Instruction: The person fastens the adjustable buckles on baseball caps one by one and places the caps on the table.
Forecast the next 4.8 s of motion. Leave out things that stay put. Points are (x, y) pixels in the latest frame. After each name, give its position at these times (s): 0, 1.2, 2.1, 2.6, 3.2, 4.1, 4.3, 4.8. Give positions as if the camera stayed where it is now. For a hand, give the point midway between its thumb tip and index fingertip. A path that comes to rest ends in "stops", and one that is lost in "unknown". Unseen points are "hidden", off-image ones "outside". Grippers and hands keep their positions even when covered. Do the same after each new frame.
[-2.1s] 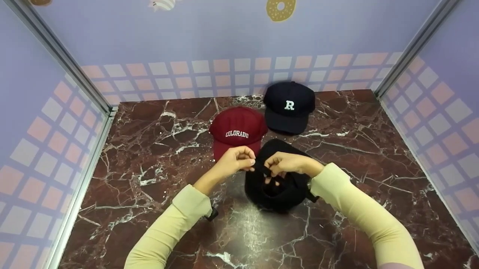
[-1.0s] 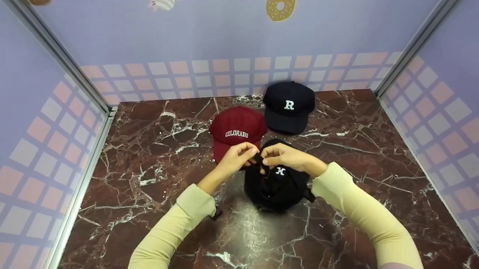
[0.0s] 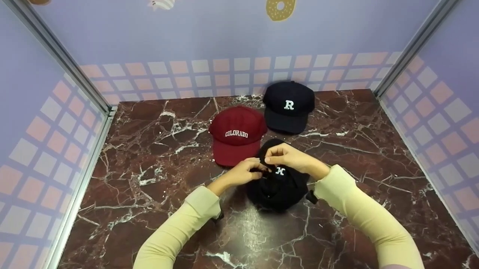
right hand: (265, 160) (269, 170) stops

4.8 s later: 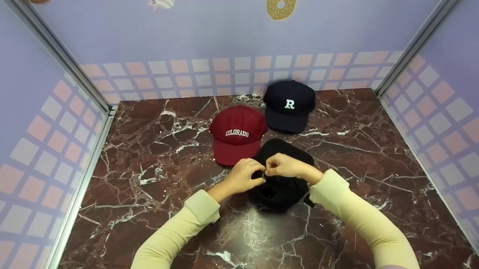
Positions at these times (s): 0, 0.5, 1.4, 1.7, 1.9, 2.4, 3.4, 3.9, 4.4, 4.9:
left hand: (262, 172) (260, 170) (256, 170) (256, 168) (255, 168) (250, 168) (244, 167) (243, 165) (248, 160) (258, 169)
right hand: (268, 170) (266, 169) (258, 171) (259, 171) (260, 172) (263, 172) (263, 172) (262, 173) (266, 170) (268, 171)

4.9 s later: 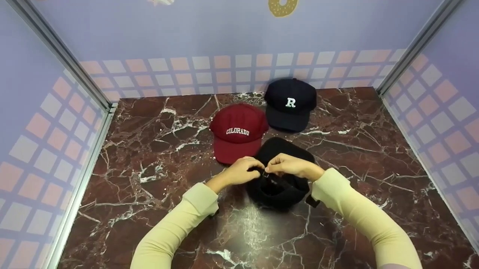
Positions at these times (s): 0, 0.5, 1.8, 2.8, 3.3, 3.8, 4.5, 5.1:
black baseball cap with X logo: (280, 176) (280, 177) (279, 175) (277, 180) (273, 170) (271, 161) (271, 160) (267, 163)
left hand: (259, 168) (255, 172) (243, 169) (251, 164) (242, 151) (237, 145) (236, 139) (230, 135)
right hand: (268, 170) (270, 171) (304, 150) (292, 159) (299, 156) (301, 158) (295, 136) (289, 139)

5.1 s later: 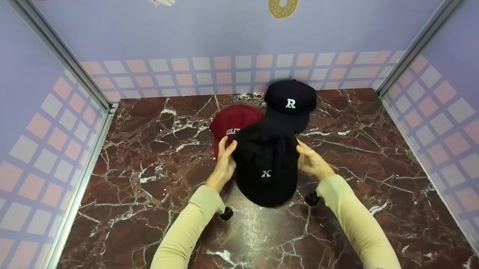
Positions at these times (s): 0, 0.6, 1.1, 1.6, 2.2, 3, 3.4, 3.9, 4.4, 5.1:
black baseball cap with X logo: (266, 164) (264, 168) (262, 169) (263, 169) (264, 172) (266, 176) (266, 176) (267, 176) (267, 176) (269, 181)
left hand: (230, 136) (233, 146) (235, 147) (235, 147) (241, 143) (243, 146) stops
right hand: (289, 140) (281, 152) (282, 155) (284, 141) (281, 143) (266, 142) (266, 142) (269, 145) stops

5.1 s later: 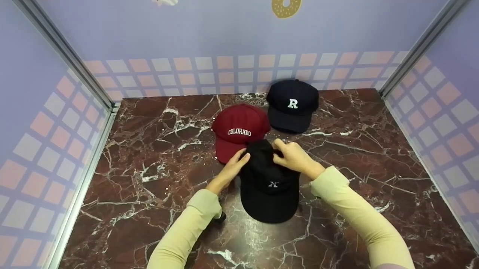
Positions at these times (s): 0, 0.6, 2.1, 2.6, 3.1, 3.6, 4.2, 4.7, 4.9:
black baseball cap with X logo: (270, 181) (270, 187) (262, 194) stops
left hand: (246, 148) (249, 150) (243, 159) (242, 162) (243, 161) (243, 156) (238, 158) (237, 169) (238, 170)
right hand: (272, 148) (273, 148) (281, 164) (284, 165) (282, 164) (279, 153) (289, 148) (289, 160) (288, 162)

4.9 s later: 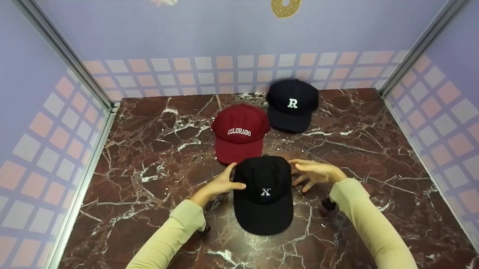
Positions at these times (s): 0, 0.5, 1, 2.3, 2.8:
black baseball cap with X logo: (263, 194) (264, 193) (271, 184) (283, 163) (286, 162)
left hand: (238, 170) (242, 170) (250, 160) (259, 147) (261, 148)
right hand: (287, 162) (288, 164) (294, 156) (307, 133) (309, 133)

